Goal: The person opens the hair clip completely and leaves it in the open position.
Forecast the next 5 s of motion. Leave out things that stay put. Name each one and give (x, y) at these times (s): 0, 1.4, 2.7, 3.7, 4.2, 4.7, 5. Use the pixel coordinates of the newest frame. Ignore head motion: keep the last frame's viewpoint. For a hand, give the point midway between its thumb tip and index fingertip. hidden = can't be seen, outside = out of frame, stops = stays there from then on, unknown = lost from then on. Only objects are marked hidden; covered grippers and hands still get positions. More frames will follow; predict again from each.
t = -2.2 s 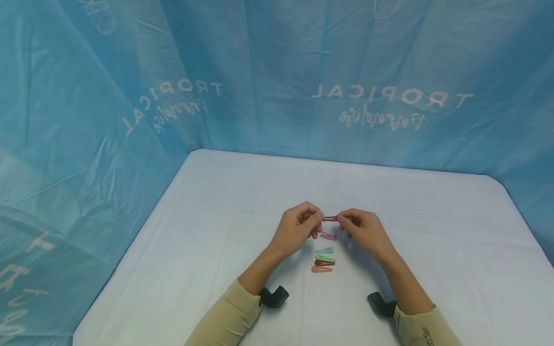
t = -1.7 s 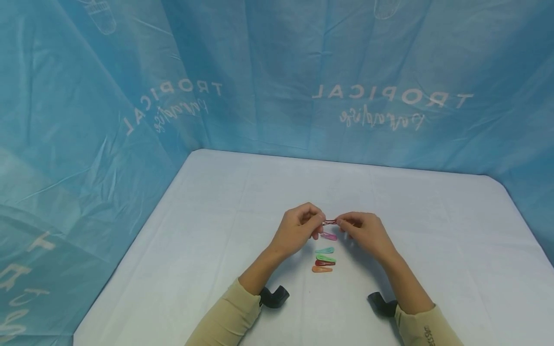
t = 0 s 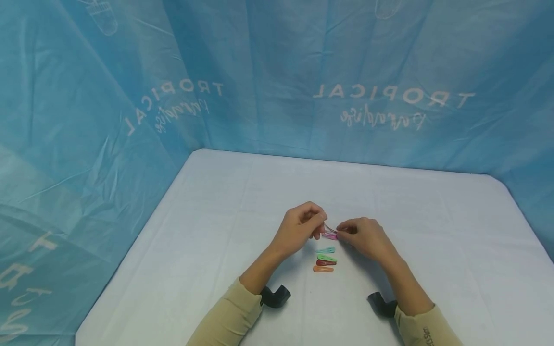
right hand: (339, 234) (340, 241) (338, 249) (336, 251) stops

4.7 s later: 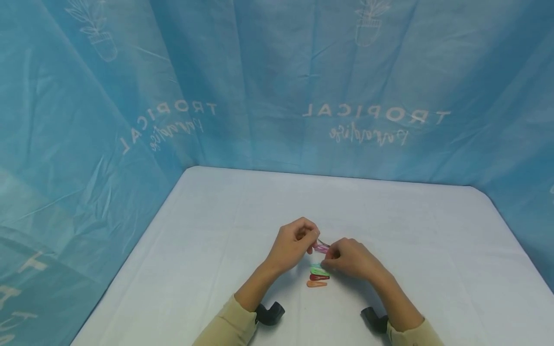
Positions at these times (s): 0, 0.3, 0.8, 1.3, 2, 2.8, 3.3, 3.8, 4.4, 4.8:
light blue hair clip: (317, 266) (317, 266) (317, 266) (316, 266) (318, 266) (320, 262) (322, 255) (323, 251) stops
right hand: (328, 265) (328, 266) (327, 268) (327, 269) (329, 268) (331, 265) (332, 261) (332, 258) (335, 255) (335, 253)

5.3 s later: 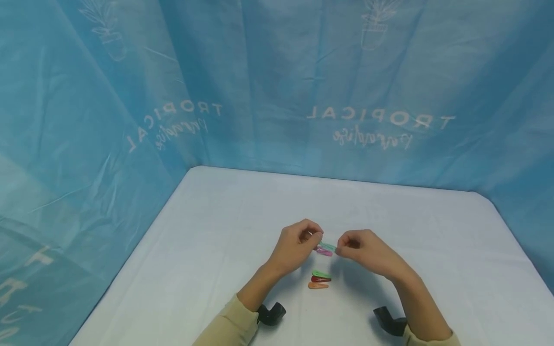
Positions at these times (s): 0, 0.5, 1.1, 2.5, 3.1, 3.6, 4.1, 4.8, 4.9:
light blue hair clip: (328, 247) (330, 244) (331, 243) (330, 240) (329, 237) stops
right hand: (338, 252) (341, 249) (341, 247) (341, 241) (340, 240) (340, 239) (338, 237) stops

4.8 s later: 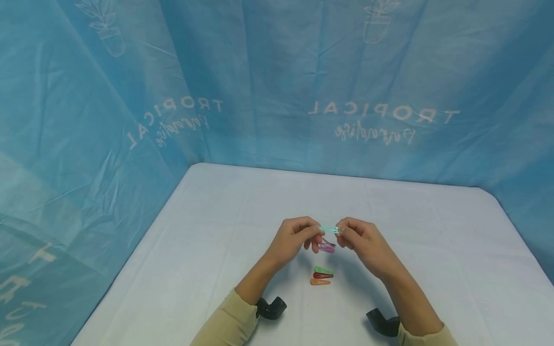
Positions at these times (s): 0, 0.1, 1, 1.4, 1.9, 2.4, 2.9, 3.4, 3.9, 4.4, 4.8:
light blue hair clip: (329, 231) (329, 231) (329, 228) (328, 228) (328, 231) (327, 233) (328, 238) (327, 247) (326, 251) stops
left hand: (322, 233) (322, 233) (322, 231) (321, 230) (321, 231) (319, 222) stops
right hand: (338, 232) (338, 232) (340, 231) (339, 232) (338, 235) (337, 238) (336, 243) (337, 250) (336, 253) stops

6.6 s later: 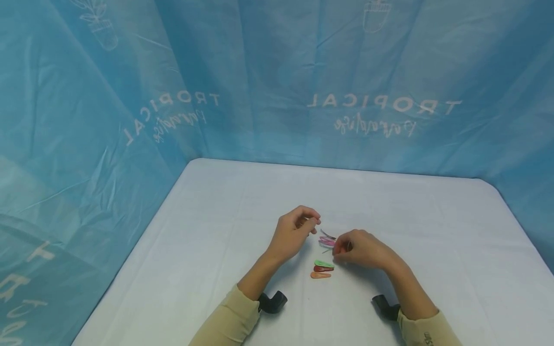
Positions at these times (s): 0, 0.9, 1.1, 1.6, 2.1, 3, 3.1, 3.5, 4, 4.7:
light green hair clip: (324, 264) (324, 264) (323, 263) (323, 266) (325, 267) (326, 256) (326, 255) (327, 250) (328, 245) (330, 236)
right hand: (337, 258) (334, 265) (334, 266) (337, 267) (337, 266) (340, 258) (340, 257) (340, 254) (342, 248) (343, 242)

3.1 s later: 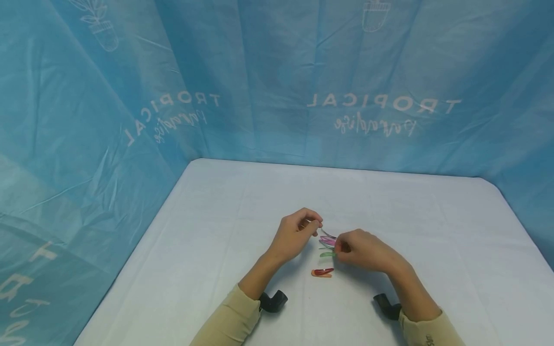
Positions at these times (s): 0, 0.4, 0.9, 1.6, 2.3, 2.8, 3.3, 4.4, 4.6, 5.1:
light green hair clip: (326, 255) (328, 250) (328, 244) (330, 236) (332, 233) (332, 233) (330, 231) (330, 227) stops
left hand: (320, 222) (320, 222) (323, 226) (324, 226) (327, 230) (326, 232) (323, 230) stops
right hand: (340, 256) (341, 253) (342, 248) (343, 242) (344, 238) (344, 239) (339, 237) (343, 230) stops

